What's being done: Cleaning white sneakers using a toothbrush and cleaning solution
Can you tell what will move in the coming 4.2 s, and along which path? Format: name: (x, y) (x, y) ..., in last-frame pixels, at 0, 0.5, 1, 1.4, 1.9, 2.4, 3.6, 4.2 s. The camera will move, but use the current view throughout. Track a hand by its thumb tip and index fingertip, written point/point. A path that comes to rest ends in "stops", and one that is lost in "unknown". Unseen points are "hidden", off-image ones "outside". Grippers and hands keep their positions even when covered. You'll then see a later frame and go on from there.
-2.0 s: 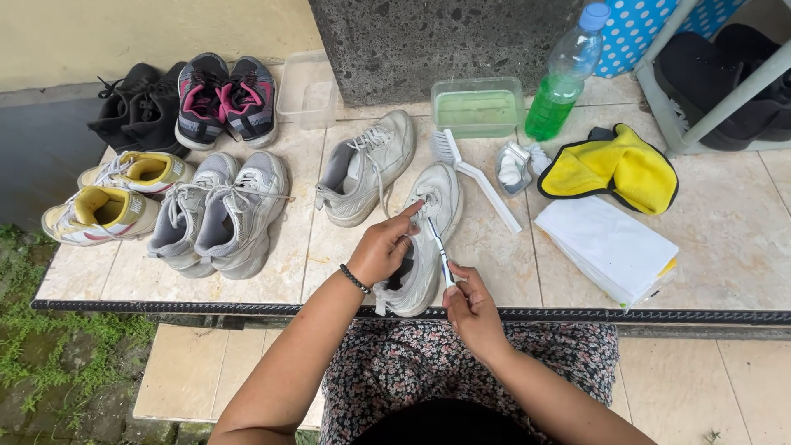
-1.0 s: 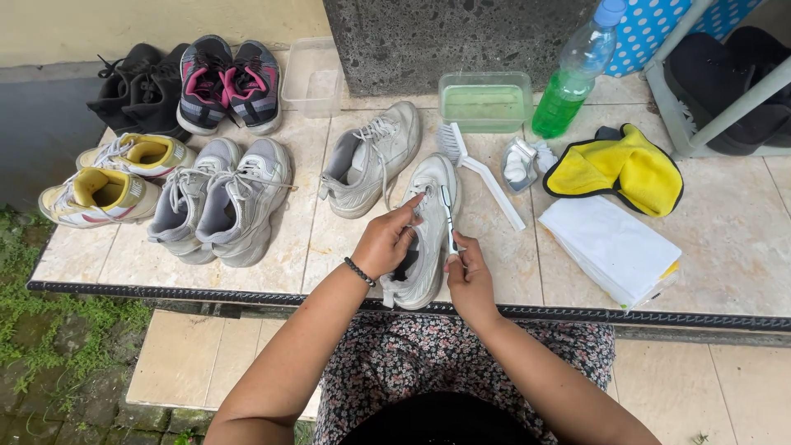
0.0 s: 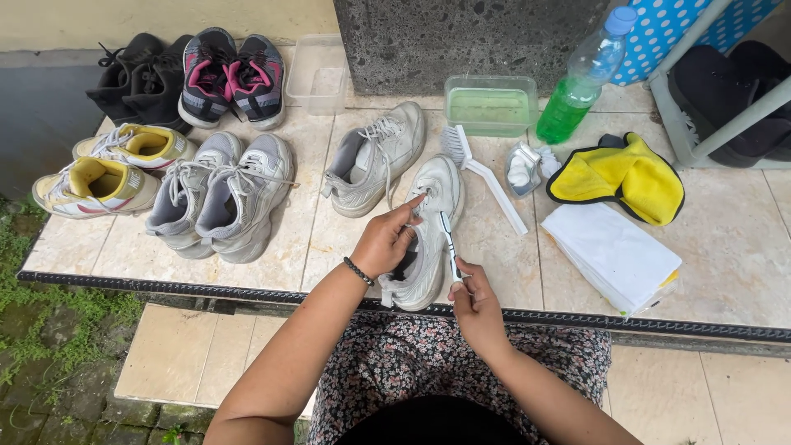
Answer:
white and dark blue toothbrush: (450, 246) (454, 252) (457, 248) (452, 238) (448, 251) (448, 251) (445, 200) (446, 198)
right hand: (460, 287)/(455, 263) (464, 292)/(459, 268) (468, 288)/(462, 264) (469, 277)/(461, 252) (457, 292)/(452, 269) (454, 291)/(451, 267) (457, 234)/(451, 212) (455, 230)/(450, 208)

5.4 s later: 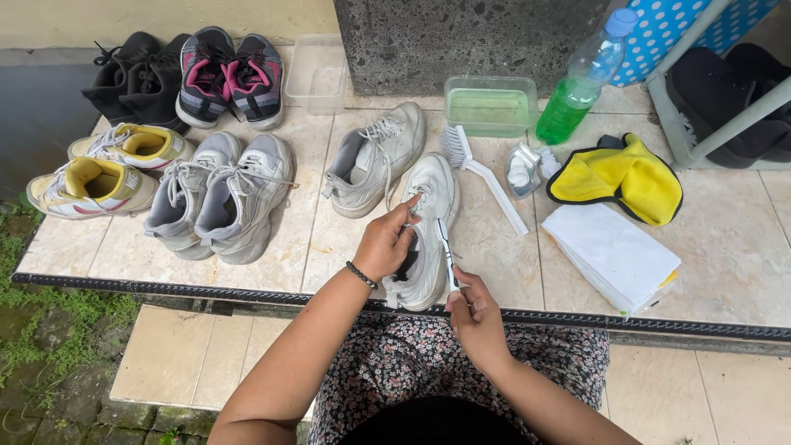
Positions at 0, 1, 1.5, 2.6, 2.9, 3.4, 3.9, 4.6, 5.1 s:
white and dark blue toothbrush: (447, 253) (463, 225) (469, 193) (476, 197) (473, 197) (476, 207) (476, 207) (469, 178) (465, 180)
left hand: (417, 226)/(410, 230) (433, 233)/(433, 231) (438, 235)/(449, 220) (439, 236)/(448, 223) (439, 236)/(452, 223) (441, 236)/(448, 229) (438, 237)/(453, 216) stops
right hand: (457, 295)/(453, 271) (472, 262)/(468, 240) (480, 227)/(475, 207) (491, 229)/(481, 209) (488, 231)/(480, 211) (494, 241)/(484, 222) (494, 240)/(485, 220) (489, 208)/(478, 190) (489, 205)/(476, 190)

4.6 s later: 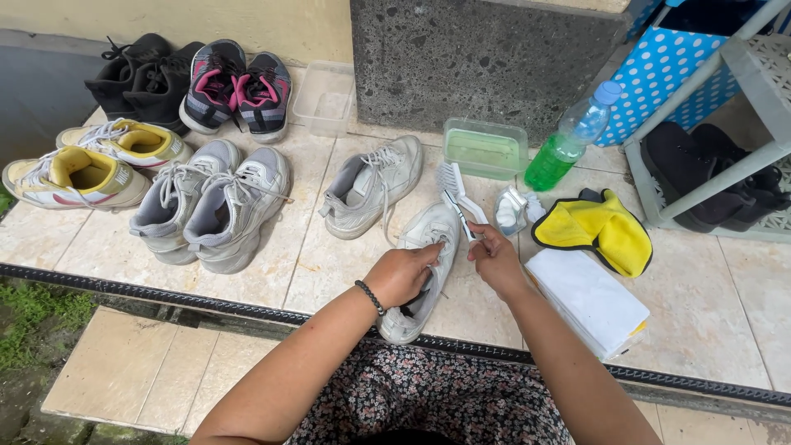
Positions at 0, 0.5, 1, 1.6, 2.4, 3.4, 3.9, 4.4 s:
white and dark blue toothbrush: (460, 215) (456, 216) (463, 216) (447, 212) (457, 205) (442, 221) (467, 201) (443, 221)
right hand: (477, 246)/(467, 227) (476, 243)/(466, 227) (498, 234)/(479, 224) (484, 203)/(457, 202) (496, 195)/(471, 196) (475, 210)/(453, 214) (504, 196)/(480, 196) (475, 213)/(453, 216)

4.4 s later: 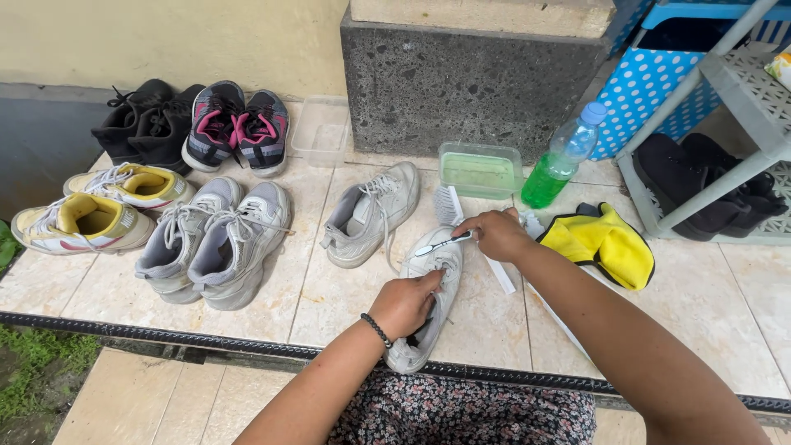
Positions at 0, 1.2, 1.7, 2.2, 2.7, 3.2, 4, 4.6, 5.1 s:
white sneaker: (426, 299) (425, 295) (426, 295) (426, 296) (427, 295) (426, 294) (424, 297) (414, 284) (410, 283)
white and dark blue toothbrush: (445, 242) (452, 224) (454, 224) (433, 251) (457, 225) (435, 250) (467, 224) (455, 244) (451, 247)
left hand: (434, 296)/(438, 288) (433, 293)/(436, 285) (433, 293)/(437, 284) (434, 293)/(437, 286) (432, 293)/(435, 287) (434, 292)/(437, 286) (430, 294)/(435, 287) (401, 274)/(398, 273) (394, 273)/(390, 273)
right hand: (475, 233)/(455, 236) (487, 217)/(465, 219) (490, 218)/(466, 221) (469, 242)/(446, 245) (491, 222)/(469, 222) (470, 243)/(447, 245) (502, 231)/(479, 224) (475, 276)/(465, 254) (462, 280)/(458, 257)

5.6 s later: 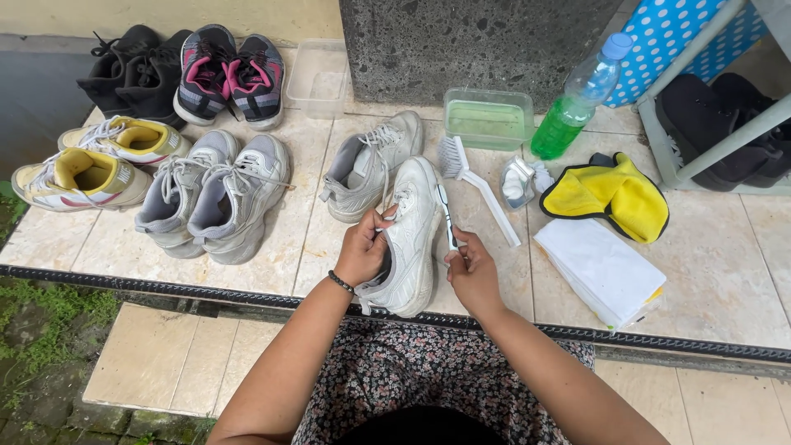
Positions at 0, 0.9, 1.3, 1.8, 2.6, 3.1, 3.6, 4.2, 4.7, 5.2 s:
white and dark blue toothbrush: (447, 218) (433, 264) (432, 207) (441, 206) (435, 269) (426, 249) (431, 243) (426, 249) (431, 252) (432, 263)
right hand: (456, 254)/(454, 231) (448, 306)/(440, 275) (451, 242)/(442, 218) (461, 243)/(451, 219) (454, 308)/(444, 279) (449, 286)/(438, 261) (450, 279)/(441, 254) (448, 285)/(437, 260) (451, 291)/(438, 265) (452, 299)/(440, 274)

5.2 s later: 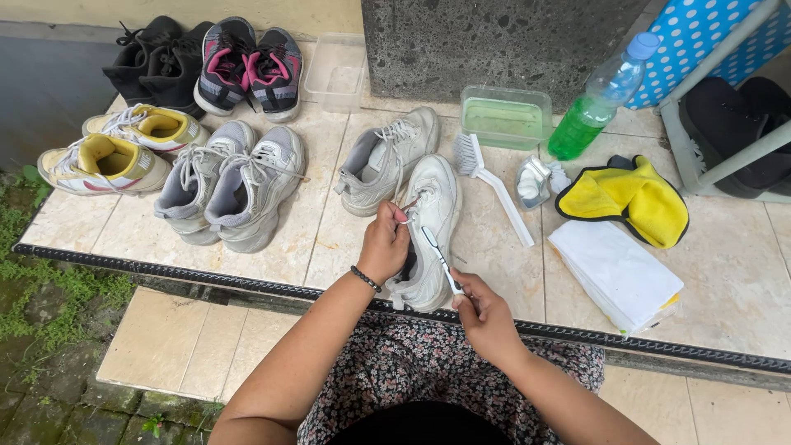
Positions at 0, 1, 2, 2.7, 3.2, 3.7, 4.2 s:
white and dark blue toothbrush: (442, 261) (450, 276) (458, 228) (443, 282) (441, 271) (458, 246) (428, 313)
right hand: (462, 298)/(451, 272) (463, 318)/(457, 286) (475, 266)/(467, 240) (460, 322)/(451, 293) (466, 300)/(453, 279) (481, 280)/(471, 256) (455, 335)/(439, 313)

